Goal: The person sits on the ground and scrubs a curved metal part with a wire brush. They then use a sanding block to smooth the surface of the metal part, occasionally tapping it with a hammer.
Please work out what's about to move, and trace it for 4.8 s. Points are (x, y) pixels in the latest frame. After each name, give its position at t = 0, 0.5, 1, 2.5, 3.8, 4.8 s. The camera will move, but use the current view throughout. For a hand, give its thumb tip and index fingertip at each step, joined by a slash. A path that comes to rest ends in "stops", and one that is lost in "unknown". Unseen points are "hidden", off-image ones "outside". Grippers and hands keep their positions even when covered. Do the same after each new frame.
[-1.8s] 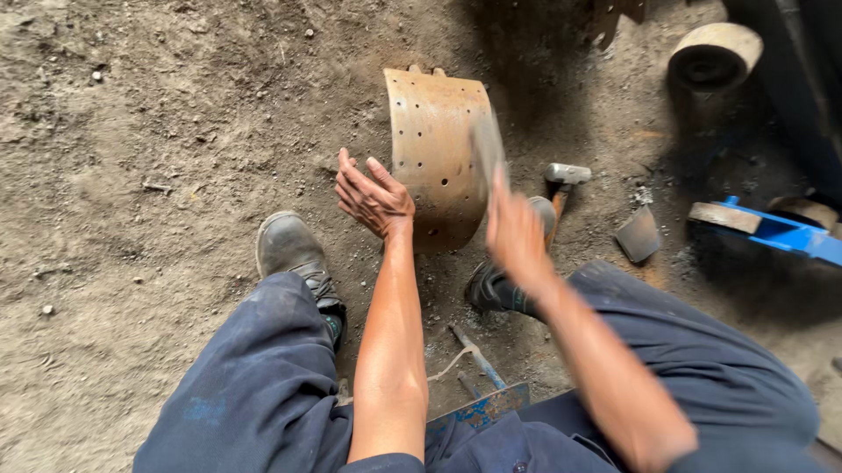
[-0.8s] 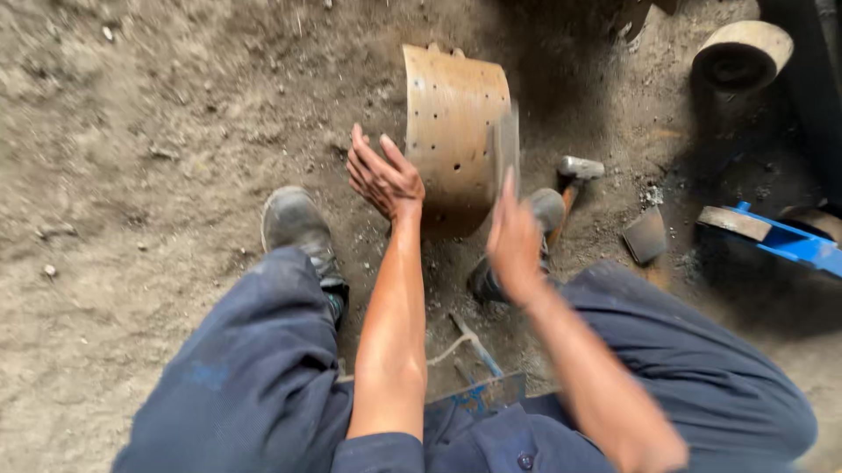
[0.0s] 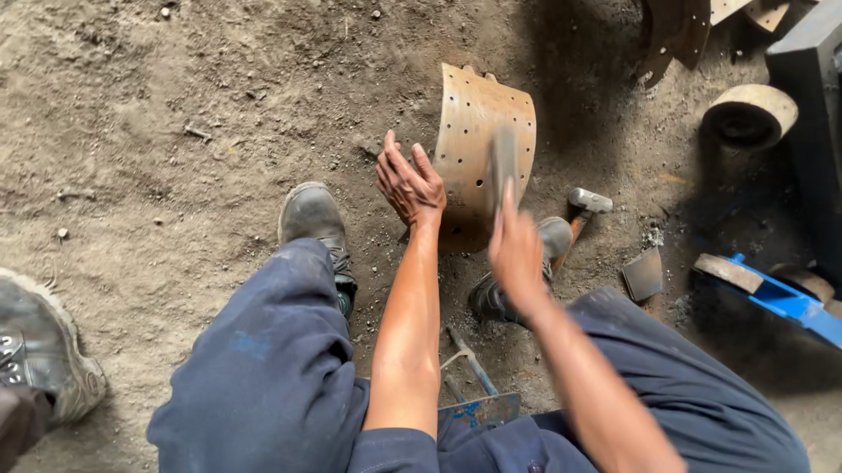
curved rusty perforated brake shoe: (483, 154) (484, 155) (482, 158) (474, 167) (460, 144) (501, 153)
wire brush: (505, 173) (489, 222) (483, 144) (551, 140) (486, 177) (497, 59)
left hand: (415, 145)/(389, 131) (417, 150)/(388, 137) (413, 150)/(384, 137) (428, 132)/(433, 141) (400, 154)/(392, 161) (432, 155)/(432, 161)
right hand: (500, 213)/(514, 181) (488, 259)/(499, 223) (484, 191)/(485, 162) (539, 178)/(534, 177) (488, 225)/(493, 188) (503, 108)/(506, 75)

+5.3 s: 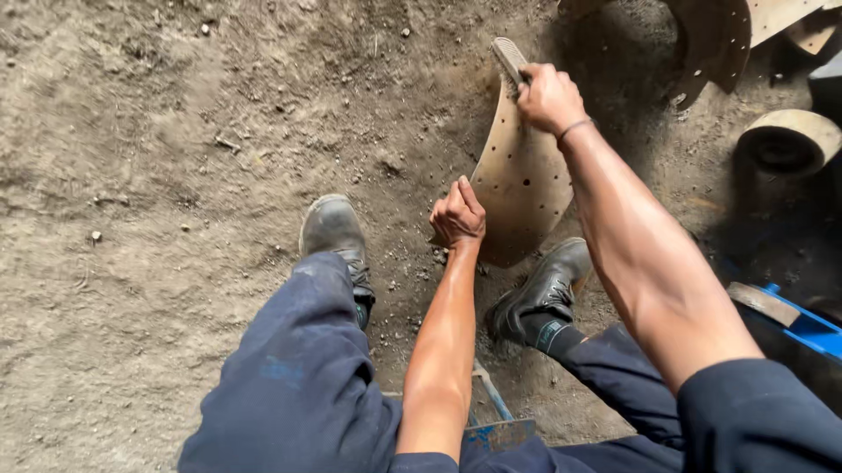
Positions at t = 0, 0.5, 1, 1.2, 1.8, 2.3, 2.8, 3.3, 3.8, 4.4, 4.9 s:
curved rusty perforated brake shoe: (524, 171) (523, 173) (525, 167) (526, 171) (523, 173) (519, 159) (524, 147) (518, 155) (510, 157) (509, 162) (496, 157)
wire brush: (514, 66) (523, 80) (534, 162) (533, 68) (539, 76) (543, 164) (535, 215) (578, 131) (571, 80) (569, 93) (556, 125)
left hand: (462, 178)/(463, 186) (464, 178)/(467, 190) (466, 175)/(470, 190) (467, 176)/(469, 188) (466, 175)/(468, 187) (460, 173)/(465, 188) (460, 164)/(461, 175) (454, 167)/(453, 172) (446, 169)/(446, 176) (442, 172)/(441, 175) (439, 167)/(439, 174)
right hand: (519, 90)/(523, 70) (526, 120)/(530, 95) (540, 204)/(541, 169) (537, 96)/(538, 76) (543, 115)/(544, 91) (544, 210)/(551, 176) (534, 250)/(546, 215) (570, 169)/(579, 145) (567, 109)/(578, 86) (567, 114)/(576, 94) (543, 178)/(560, 144)

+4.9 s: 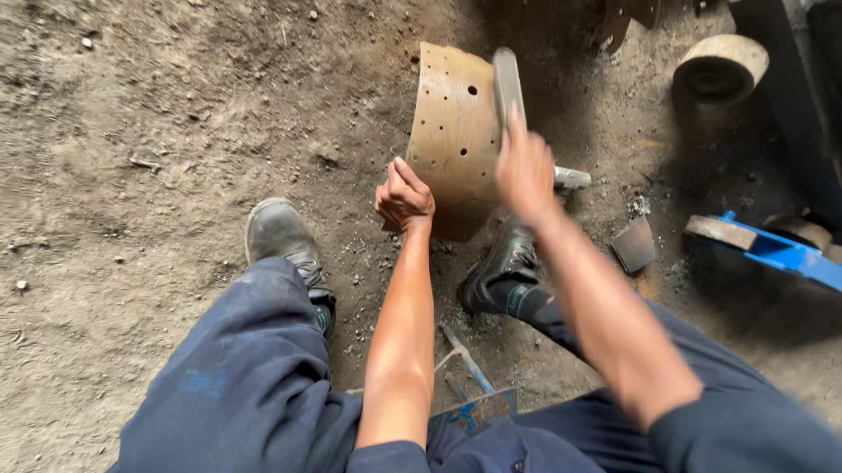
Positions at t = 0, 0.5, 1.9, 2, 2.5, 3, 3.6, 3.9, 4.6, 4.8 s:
curved rusty perforated brake shoe: (455, 138) (459, 131) (461, 142) (466, 155) (465, 141) (452, 143) (454, 135) (455, 138) (441, 133) (445, 134)
wire brush: (509, 95) (478, 191) (445, 80) (438, 43) (445, 113) (473, 194) (503, 177) (519, 168) (507, 155) (437, 136)
left hand: (399, 159)/(402, 165) (395, 155)/(401, 162) (397, 170)/(401, 174) (400, 172)/(402, 176) (399, 171)/(402, 177) (390, 164)/(392, 168) (403, 192)/(388, 190) (405, 201)/(383, 195) (409, 214)/(375, 182) (407, 220)/(373, 183)
right hand: (507, 150)/(517, 113) (483, 227)/(488, 188) (456, 133)/(455, 97) (446, 76)/(445, 51) (457, 169)/(458, 125) (479, 233)/(483, 196) (488, 223)/(503, 188) (498, 215)/(511, 180) (474, 207)/(487, 166) (454, 193)/(459, 146)

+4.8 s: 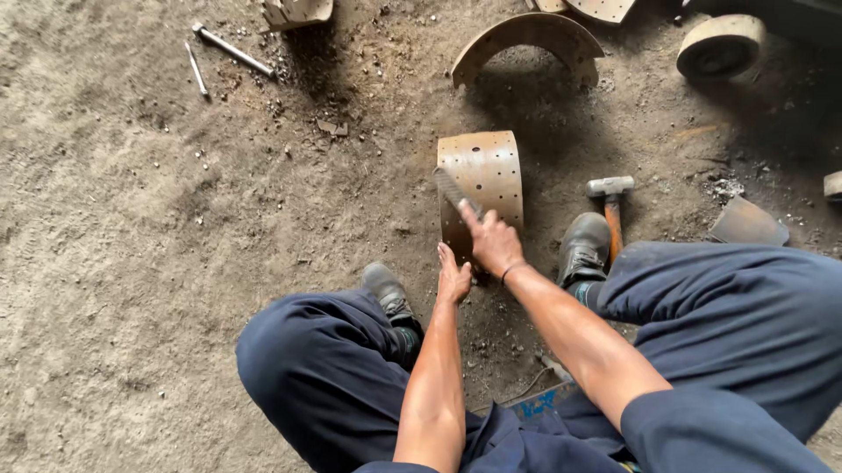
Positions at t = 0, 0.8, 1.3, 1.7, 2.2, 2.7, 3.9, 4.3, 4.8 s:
curved rusty perforated brake shoe: (482, 189) (482, 201) (535, 191) (537, 184) (534, 189) (525, 186) (532, 181) (529, 171) (529, 184)
wire brush: (457, 196) (570, 200) (624, 196) (633, 184) (596, 183) (555, 156) (655, 181) (670, 195) (670, 195)
gray sandpaper sheet: (747, 225) (747, 225) (747, 225) (747, 225) (747, 225) (747, 225) (747, 225) (747, 225) (736, 160)
left hand: (469, 262)/(438, 240) (451, 240)/(437, 232) (543, 247)/(538, 243) (526, 235)/(519, 234) (506, 233)/(504, 234) (505, 238)/(500, 240) (506, 228)/(502, 233) stops
right hand: (484, 231)/(474, 198) (561, 221)/(580, 208) (610, 219)/(628, 211) (618, 207)/(637, 199) (565, 213)/(579, 196) (566, 184)/(584, 166) (667, 183)/(662, 190) (699, 184)/(706, 185) (715, 169)/(737, 169)

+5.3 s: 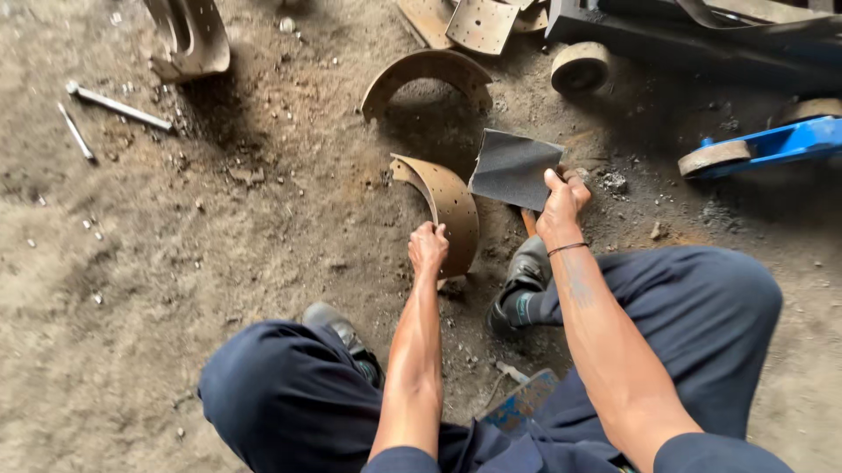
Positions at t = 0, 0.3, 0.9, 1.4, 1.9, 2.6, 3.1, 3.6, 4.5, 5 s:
curved rusty perforated brake shoe: (449, 210) (416, 208) (411, 205) (408, 205) (402, 198) (399, 199) (396, 193) (403, 204) (418, 214) (417, 203)
gray sandpaper sheet: (514, 169) (501, 163) (431, 198) (416, 202) (424, 200) (434, 193) (431, 198) (423, 162) (453, 190) (439, 168)
left hand: (441, 225)/(434, 229) (389, 234)/(386, 237) (384, 235)/(379, 233) (389, 240)/(369, 235) (385, 237)/(364, 236) (392, 229)/(371, 229) (362, 229)/(372, 238) (363, 236)/(372, 245) (384, 231)/(392, 241) (380, 227)/(388, 237)
right hand: (549, 172)/(556, 165) (527, 170)/(531, 162) (448, 200)/(462, 184) (422, 211)/(427, 184) (393, 208)/(393, 179) (387, 203)/(386, 172) (385, 207)/(384, 176) (382, 158)/(387, 146) (406, 185)/(409, 168) (399, 163)/(407, 158)

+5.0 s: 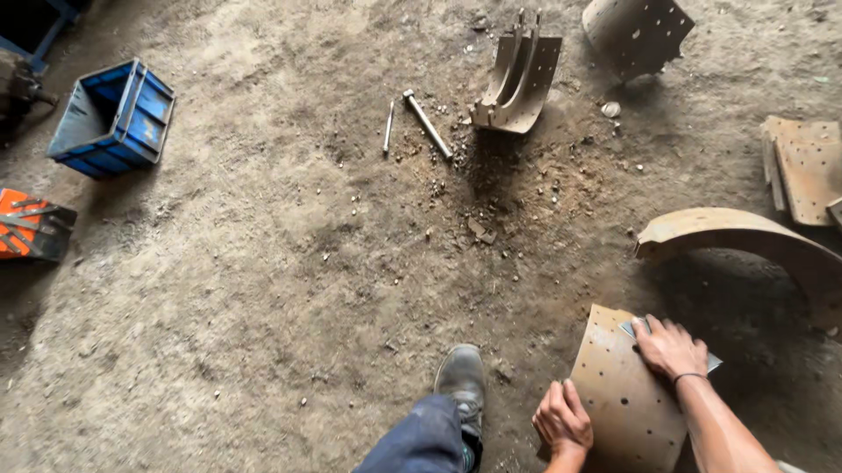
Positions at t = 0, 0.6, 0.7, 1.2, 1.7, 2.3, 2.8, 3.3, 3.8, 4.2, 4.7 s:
gray sandpaper sheet: (670, 347) (656, 373) (668, 348) (642, 415) (659, 351) (667, 340) (647, 390) (650, 374) (668, 341) (652, 393) (644, 392)
right hand: (634, 325)/(645, 322) (621, 359)/(645, 338) (636, 328)/(651, 319) (607, 405)/(638, 378) (630, 341)/(637, 321) (641, 323)/(652, 311) (616, 382)/(639, 354) (623, 373)/(638, 347) (635, 328)/(647, 315) (619, 384)/(646, 356) (609, 393)/(635, 361)

